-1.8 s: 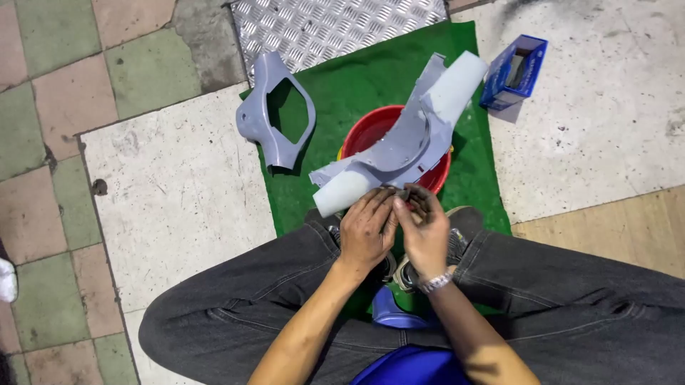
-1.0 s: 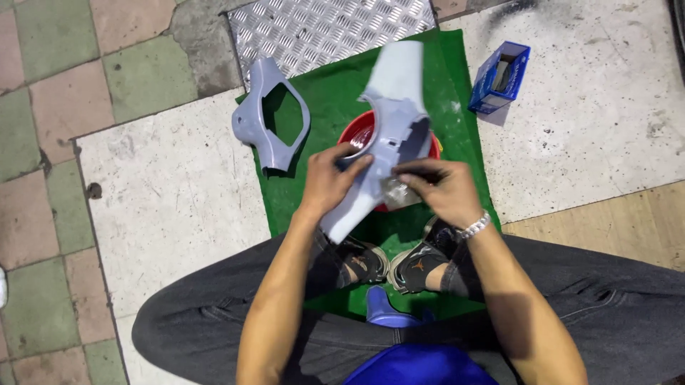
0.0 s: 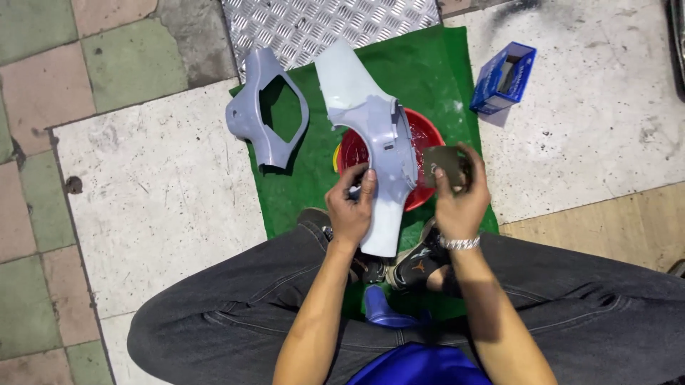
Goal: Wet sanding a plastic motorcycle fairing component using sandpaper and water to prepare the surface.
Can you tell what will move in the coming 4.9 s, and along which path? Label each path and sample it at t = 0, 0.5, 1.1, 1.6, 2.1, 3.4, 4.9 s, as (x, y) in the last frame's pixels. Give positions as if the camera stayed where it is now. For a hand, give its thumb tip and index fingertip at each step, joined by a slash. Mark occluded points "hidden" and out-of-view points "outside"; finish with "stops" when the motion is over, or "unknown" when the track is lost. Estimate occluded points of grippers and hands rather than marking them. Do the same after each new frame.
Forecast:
grey fairing with white sanded ends: (380, 144) (388, 166) (381, 160) (371, 138) (388, 139) (396, 100) (374, 182)
dark sandpaper piece: (442, 166) (413, 175) (399, 183) (393, 139) hidden (423, 88) (425, 176)
left hand: (372, 171)/(373, 168) (393, 187)/(396, 186) (377, 194)/(378, 180) (370, 179)/(376, 174) (400, 174)/(390, 176) (406, 162)/(403, 156) (380, 207)/(361, 213)
right hand: (437, 173)/(459, 148) (399, 176)/(418, 163) (380, 223)/(381, 192) (373, 180)/(371, 139) (398, 147)/(395, 121) (379, 143)/(407, 88) (400, 222)/(419, 181)

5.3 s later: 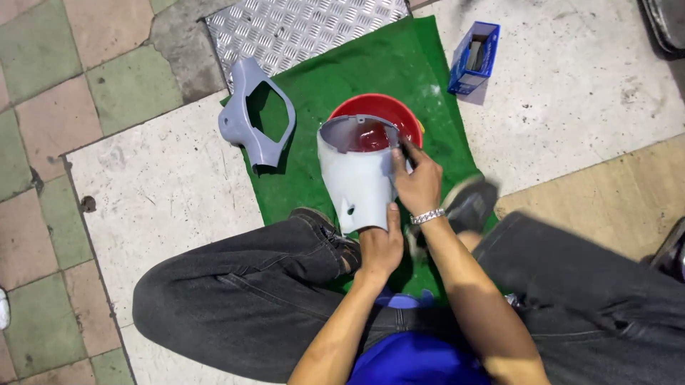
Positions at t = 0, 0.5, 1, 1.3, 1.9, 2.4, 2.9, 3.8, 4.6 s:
grey fairing with white sanded ends: (359, 176) (359, 165) (358, 165) (365, 159) (374, 155) (373, 154) (375, 149) stops
dark sandpaper piece: (407, 153) (388, 127) (354, 131) (410, 135) (406, 153) (402, 169) (391, 177) (401, 165) (400, 157)
left hand: (397, 204)/(388, 205) (388, 196)/(379, 190) (400, 200)/(379, 182) (412, 191)/(390, 191) (380, 205)/(397, 156) (375, 213)/(390, 161) (378, 196)/(392, 156) (398, 235)/(389, 153) (391, 184)/(387, 161)
right hand: (393, 153)/(400, 140) (396, 129)/(385, 116) (358, 138)/(359, 135) (414, 150)/(412, 129) (401, 174)/(405, 148) (393, 210)/(398, 167) (392, 233)/(388, 177) (406, 185)/(392, 169) (403, 178)/(390, 159)

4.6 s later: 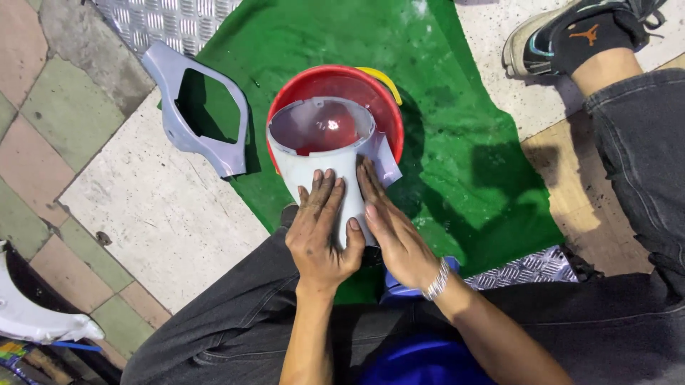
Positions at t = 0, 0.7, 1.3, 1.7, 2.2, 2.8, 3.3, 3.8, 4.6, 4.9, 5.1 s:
dark sandpaper piece: (364, 168) (360, 167) (355, 146) (354, 147) (353, 178) (353, 168) (357, 174) (375, 143) (375, 145) (360, 159) (358, 175)
left hand: (356, 218)/(347, 180) (353, 213)/(346, 179) (348, 208)/(343, 176) stops
right hand: (370, 206)/(355, 169) (362, 213)/(350, 173) (357, 189)/(349, 148) (353, 194)/(347, 153) (359, 225)/(344, 183) (345, 200)/(344, 165) (348, 196)/(343, 169) (359, 157)/(373, 136) (365, 163)/(372, 137) (351, 191)/(346, 159) (365, 212)/(353, 177)

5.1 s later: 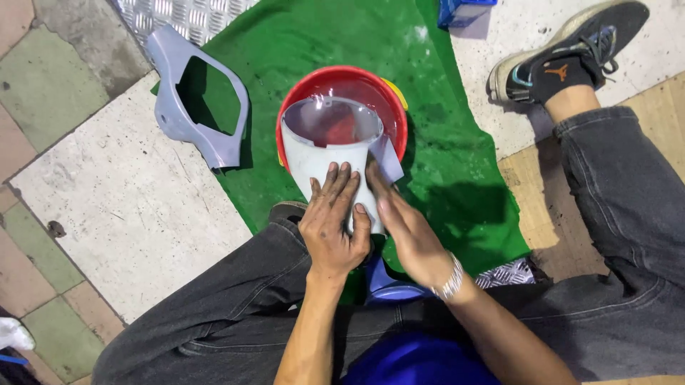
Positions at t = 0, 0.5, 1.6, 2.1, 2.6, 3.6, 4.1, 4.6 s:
grey fairing with white sanded ends: (336, 157) (334, 159) (329, 160) (329, 161) (331, 160) (331, 173) (345, 177) (367, 191)
dark sandpaper piece: (372, 167) (367, 167) (368, 165) (368, 141) (366, 163) (376, 184) (377, 185) (396, 206)
left hand: (360, 200)/(360, 171) (357, 201)/(359, 172) (356, 203)/(356, 174) (357, 203)/(357, 173) (358, 202)/(359, 175) (332, 192)/(326, 166) (362, 166)/(349, 155) (388, 182)/(369, 168)
right hand: (380, 198)/(365, 170) (378, 191)/(357, 165) (365, 191)/(360, 161) (362, 169)/(364, 136) (368, 196)/(357, 166) (360, 252)/(371, 181) (386, 254)/(371, 197) (426, 264)/(373, 217)

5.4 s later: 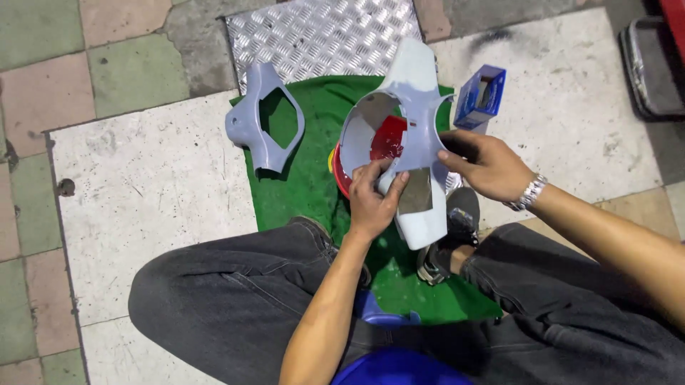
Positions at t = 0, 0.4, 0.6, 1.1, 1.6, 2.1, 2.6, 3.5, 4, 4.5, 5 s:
grey fairing with white sanded ends: (412, 144) (392, 141) (396, 140) (390, 120) (386, 114) (399, 119) (397, 146) (404, 140) (408, 135) stops
dark sandpaper piece: (415, 190) (398, 180) (401, 182) (396, 176) (396, 170) (405, 170) (407, 192) (374, 156) (355, 135) (393, 152) (405, 154)
green cloth mat: (316, 171) (316, 171) (316, 171) (425, 197) (455, 160) (402, 50) stops
left hand: (405, 178)/(392, 165) (388, 168)/(380, 162) (390, 170)/(387, 163) (387, 165)/(382, 163) (386, 161)/(380, 156) (391, 158)/(387, 146) (418, 184)/(389, 181) (370, 165)/(369, 148) (347, 136)/(347, 121) (408, 157)/(382, 136) (404, 156)/(395, 135)
right hand: (444, 158)/(439, 142) (464, 144)/(466, 115) (489, 143)/(492, 128) (432, 160)/(444, 160) (443, 121)/(451, 108) (429, 130)/(432, 131) (405, 150)/(404, 157) (431, 170)/(425, 164) (442, 164)/(445, 157) (427, 162)/(423, 154) (423, 170)/(422, 158)

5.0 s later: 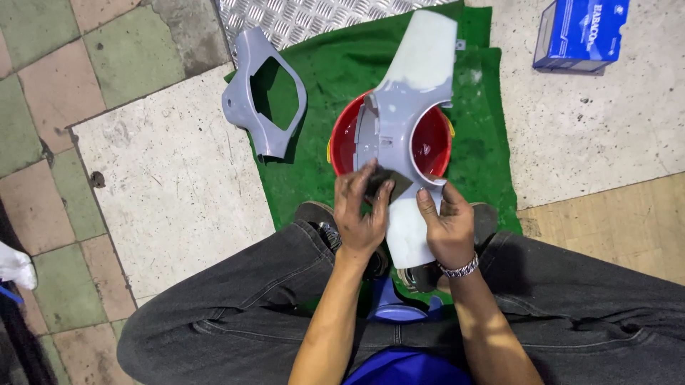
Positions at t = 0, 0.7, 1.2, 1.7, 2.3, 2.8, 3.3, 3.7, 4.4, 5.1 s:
grey fairing with white sanded ends: (398, 144) (398, 152) (417, 170) (405, 189) (442, 163) (443, 168) (444, 166) (446, 170) (445, 170) (434, 168)
dark sandpaper piece: (390, 182) (381, 164) (399, 180) (376, 195) (412, 161) (403, 171) (402, 180) (414, 185) (405, 186) (397, 193)
left hand: (391, 181)/(375, 162) (392, 185)/(390, 156) (404, 204)/(410, 179) (387, 219)/(383, 192) (423, 177)/(415, 150) (410, 196)/(418, 169) (409, 213)/(415, 182) (420, 215)/(426, 193) (414, 208)/(414, 185) (409, 221)/(419, 200)
right hand: (418, 194)/(419, 177) (414, 236)/(416, 203) (448, 312)/(456, 199) (478, 252)/(505, 147) (575, 165)/(581, 151) (430, 208)/(558, 207) (441, 214)/(561, 187) (437, 216)/(558, 193) (436, 221)/(559, 186) (433, 212)/(545, 183)

